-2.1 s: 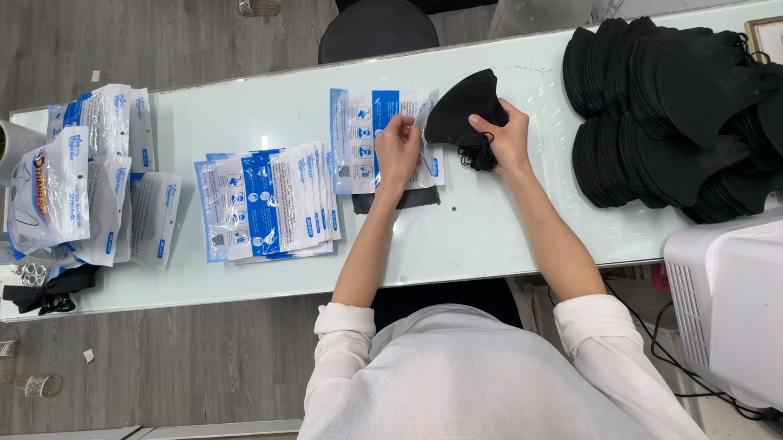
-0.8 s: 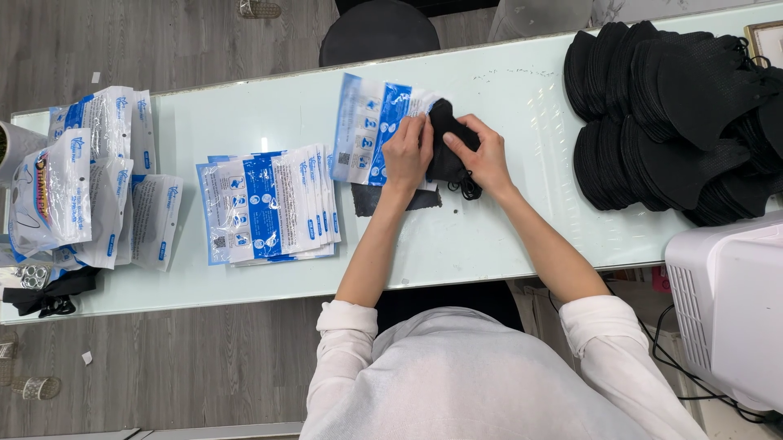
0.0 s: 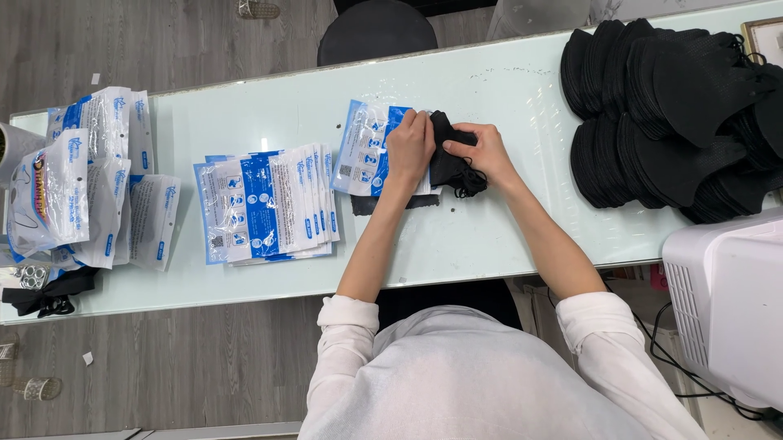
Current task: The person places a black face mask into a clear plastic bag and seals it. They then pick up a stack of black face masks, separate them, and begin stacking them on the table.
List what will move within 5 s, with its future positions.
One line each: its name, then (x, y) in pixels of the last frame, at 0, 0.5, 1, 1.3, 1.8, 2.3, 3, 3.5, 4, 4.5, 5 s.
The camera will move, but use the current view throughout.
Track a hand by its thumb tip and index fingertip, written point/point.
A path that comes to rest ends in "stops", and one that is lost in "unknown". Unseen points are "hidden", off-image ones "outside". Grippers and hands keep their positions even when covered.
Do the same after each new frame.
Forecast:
blue and white plastic bag: (384, 149) (387, 150) (391, 146) (396, 142) (399, 136) (410, 140) (420, 95) (448, 125) (467, 178) (455, 169) (449, 173)
small bunch of black masks: (453, 154) (457, 149) (460, 147) (463, 152) (460, 142) (469, 161) (462, 142) hidden hidden hidden hidden
left hand: (426, 117)/(427, 120) (428, 116)/(429, 115) (428, 109)/(429, 109) (437, 110)/(439, 106) (432, 103)/(434, 100) (463, 126)/(464, 118) (450, 128)/(447, 122) (493, 155)/(487, 143) (455, 143)/(465, 123) (407, 141)/(430, 137) (388, 144)/(413, 144)
right hand: (437, 144)/(439, 132) (444, 138)/(445, 118) (459, 138)/(458, 111) (459, 140)/(451, 120) (454, 127)/(460, 108) (460, 135)/(458, 125) (453, 123)/(456, 102) (475, 125)/(487, 110) (481, 158)/(467, 163) (460, 168)/(445, 161) (470, 168)/(462, 160)

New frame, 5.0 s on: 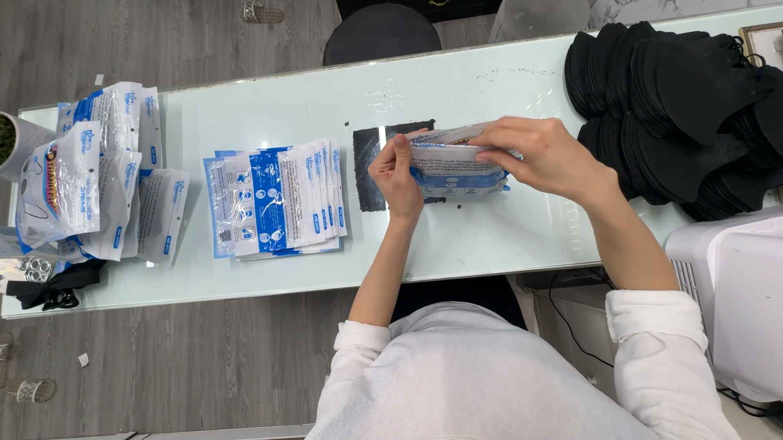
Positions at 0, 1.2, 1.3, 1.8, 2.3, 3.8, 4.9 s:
blue and white plastic bag: (458, 161) (457, 169) (457, 169) (455, 170) (452, 171) (455, 177) (454, 178)
left hand: (398, 133)/(422, 133) (442, 149)/(438, 142) (440, 148)/(436, 141) (433, 147)/(429, 139) (444, 150)/(438, 142) (444, 156)/(445, 152) (436, 153)/(442, 156)
right hand: (479, 157)/(471, 148) (498, 137)/(501, 134) (501, 135)/(506, 136) (492, 137)/(495, 138) (483, 133)/(487, 141) (460, 147)/(462, 151) (449, 146)/(447, 153)

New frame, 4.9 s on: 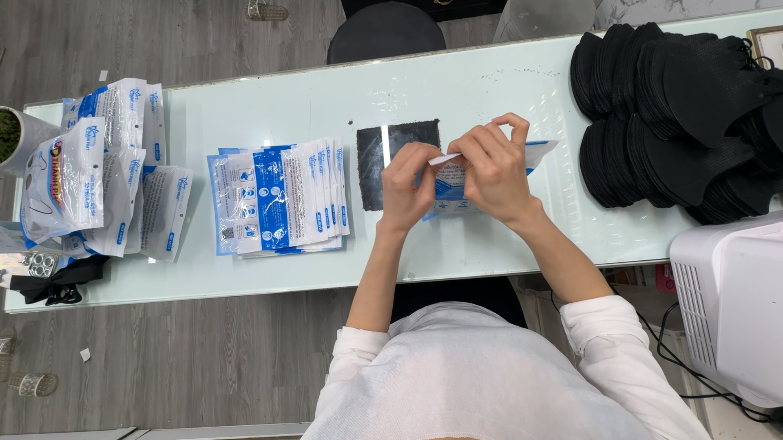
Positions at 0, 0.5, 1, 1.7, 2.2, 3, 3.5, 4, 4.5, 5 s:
blue and white plastic bag: (458, 181) (458, 181) (455, 188) (454, 188) (454, 174) (162, 96) (96, 97) (96, 94) (104, 101) (116, 89)
left hand: (440, 156)/(446, 159) (429, 153)/(433, 156) (453, 167)/(452, 164) (421, 164)/(420, 159) (408, 147)/(408, 130) (191, 95)/(131, 83) (108, 93)/(80, 43) (135, 115)/(86, 76) (168, 123)/(65, 104) (291, 61)/(195, 31)
right hand: (453, 149)/(451, 156) (483, 144)/(485, 153) (462, 157)/(458, 161) (502, 148)/(502, 156) (510, 145)/(513, 155) (419, 190)/(404, 190) (505, 167)/(498, 166) (503, 168)/(496, 166) (507, 165)/(499, 163) (587, 126)/(576, 123)

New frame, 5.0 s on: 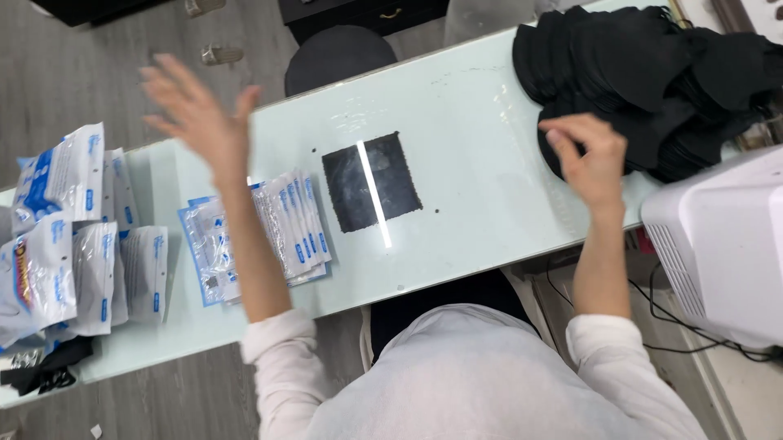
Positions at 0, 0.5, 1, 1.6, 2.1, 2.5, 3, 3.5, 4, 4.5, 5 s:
stack of black masks: (636, 59) (636, 59) (676, 80) (666, 92) (579, 116) (513, 134) stops
stack of black masks: (636, 132) (636, 132) (636, 132) (636, 132) (636, 132) (636, 132) (636, 132) (636, 132) (636, 132) (652, 143) (639, 140)
left hand: (262, 83)/(162, 61) (453, 150)/(454, 131) (441, 145)/(452, 136) (432, 146)/(444, 137) (429, 144)/(440, 134) (419, 137)/(428, 128) (452, 150)/(450, 130) (422, 135)/(425, 123) stops
right hand: (553, 128)/(543, 126) (637, 92)/(628, 55) (635, 86)/(640, 37) (640, 57)/(685, 48) unknown

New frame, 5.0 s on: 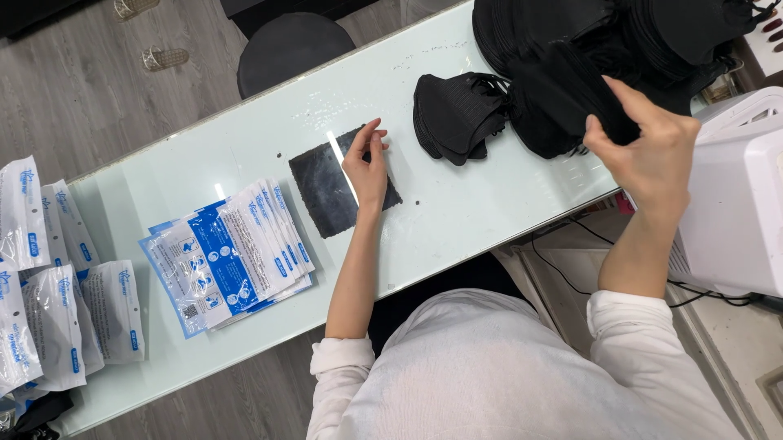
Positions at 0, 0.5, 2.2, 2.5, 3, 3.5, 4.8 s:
stack of black masks: (585, 92) (468, 101) (446, 121) stops
left hand: (374, 133)/(378, 121) (374, 133)/(378, 119) (358, 127)/(362, 115) (350, 129)/(355, 116) (353, 127)/(359, 116) (354, 127)/(362, 117) (298, 143)/(355, 108)
right hand: (598, 110)/(611, 75) (459, 129)/(454, 104) (471, 40)/(462, 28) (456, 99)/(434, 69) (454, 96)/(436, 74) (452, 94)/(439, 74) (382, 88)/(384, 85)

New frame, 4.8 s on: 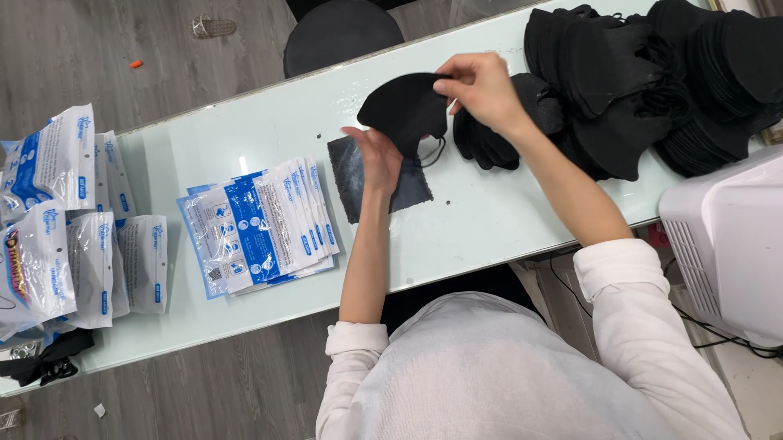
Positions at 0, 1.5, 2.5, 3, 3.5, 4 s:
single black face mask: (405, 110) (400, 115) (392, 123) (392, 109) stops
single black face mask: hidden (511, 104) (403, 116) stops
left hand: (343, 128)/(402, 102) (392, 109)/(406, 120) (402, 119)/(419, 119) (413, 123)/(410, 127) (422, 132)/(416, 123) (415, 126)/(411, 125)
right hand: (434, 85)/(436, 83) (528, 67)/(525, 66) (437, 105)/(429, 89) (488, 95)/(476, 65) (489, 108)/(488, 75) (526, 76)/(522, 71)

